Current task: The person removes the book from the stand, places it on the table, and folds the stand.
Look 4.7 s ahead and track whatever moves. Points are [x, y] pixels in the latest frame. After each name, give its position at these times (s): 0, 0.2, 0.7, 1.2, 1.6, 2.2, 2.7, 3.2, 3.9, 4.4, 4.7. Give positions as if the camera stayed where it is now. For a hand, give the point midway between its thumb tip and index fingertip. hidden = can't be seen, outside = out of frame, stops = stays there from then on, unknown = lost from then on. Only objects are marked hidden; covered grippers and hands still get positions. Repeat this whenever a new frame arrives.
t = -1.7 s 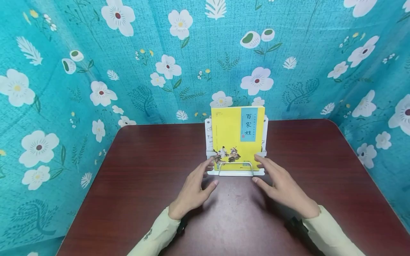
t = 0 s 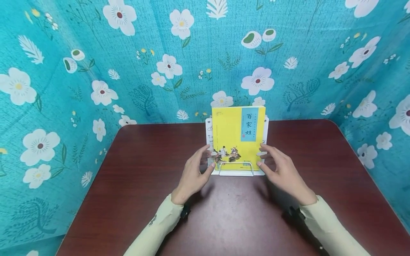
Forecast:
left hand: [215, 155] [215, 153] [214, 147] [216, 142] stops
right hand: [263, 155] [264, 153] [266, 147] [267, 139] [267, 136] [265, 136] [265, 136] [266, 139] stops

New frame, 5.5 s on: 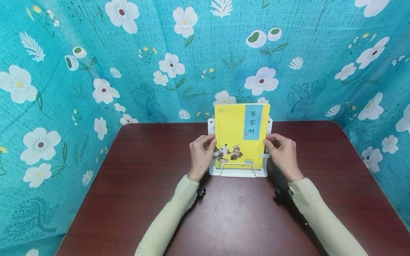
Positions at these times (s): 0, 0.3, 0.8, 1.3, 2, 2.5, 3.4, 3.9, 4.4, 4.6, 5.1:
yellow book: [241, 137] [240, 136] [240, 133] [241, 131] [242, 125] [243, 123] [244, 124] [246, 126] [254, 129] [255, 131] [264, 134]
left hand: [219, 137] [219, 136] [219, 134] [218, 131] [218, 127] [218, 125] [219, 126] [222, 128] [229, 131] [230, 132] [239, 135]
right hand: [268, 138] [268, 138] [269, 135] [268, 133] [270, 128] [271, 126] [273, 126] [276, 127] [286, 129] [286, 130] [296, 135]

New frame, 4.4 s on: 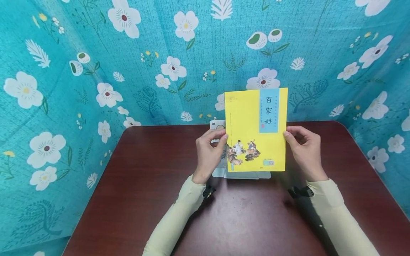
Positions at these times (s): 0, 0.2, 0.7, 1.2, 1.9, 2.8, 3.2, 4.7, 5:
yellow book: [256, 130] [257, 132] [266, 135] [273, 136] [282, 140] [297, 144] [303, 144] [317, 149] [316, 152]
left hand: [231, 132] [232, 133] [240, 136] [247, 137] [255, 141] [269, 143] [274, 143] [291, 147] [290, 150]
right hand: [288, 130] [288, 131] [298, 135] [306, 135] [317, 140] [332, 143] [339, 143] [349, 147] [346, 151]

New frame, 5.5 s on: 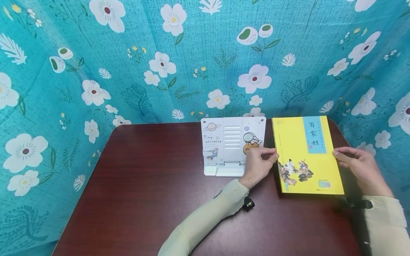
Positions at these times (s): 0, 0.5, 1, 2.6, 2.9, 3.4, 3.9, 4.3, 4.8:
yellow book: [306, 154] [307, 160] [306, 164] [303, 170] stops
left hand: [281, 152] [283, 157] [284, 162] [281, 174] [281, 176] [283, 169] [276, 163] [264, 160] [246, 154]
right hand: [334, 152] [334, 158] [335, 162] [330, 168] [331, 166] [325, 160] [310, 156] [300, 154] [287, 151]

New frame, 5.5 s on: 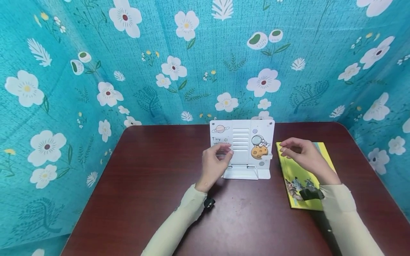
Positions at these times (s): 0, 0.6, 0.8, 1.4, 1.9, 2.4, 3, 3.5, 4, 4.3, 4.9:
left hand: [235, 148] [222, 144] [217, 142] [211, 140] [213, 143] [214, 144] [214, 145] [215, 147] [215, 149] [215, 149] [221, 159]
right hand: [284, 149] [280, 143] [280, 142] [278, 139] [278, 140] [275, 144] [275, 144] [275, 143] [273, 141] [272, 140] [269, 138]

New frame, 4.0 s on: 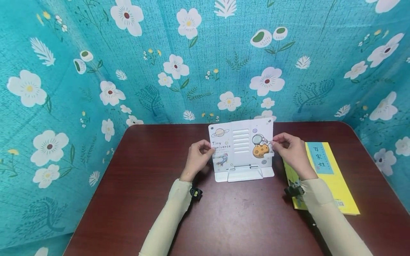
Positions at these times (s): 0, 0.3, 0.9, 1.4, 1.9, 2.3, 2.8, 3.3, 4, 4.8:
left hand: [217, 149] [217, 149] [223, 159] [233, 168] [241, 172] [247, 173] [254, 171] [239, 165] [238, 160] [237, 161]
right hand: [277, 141] [275, 140] [272, 138] [264, 141] [256, 145] [251, 147] [249, 150] [248, 157] [249, 166] [249, 174]

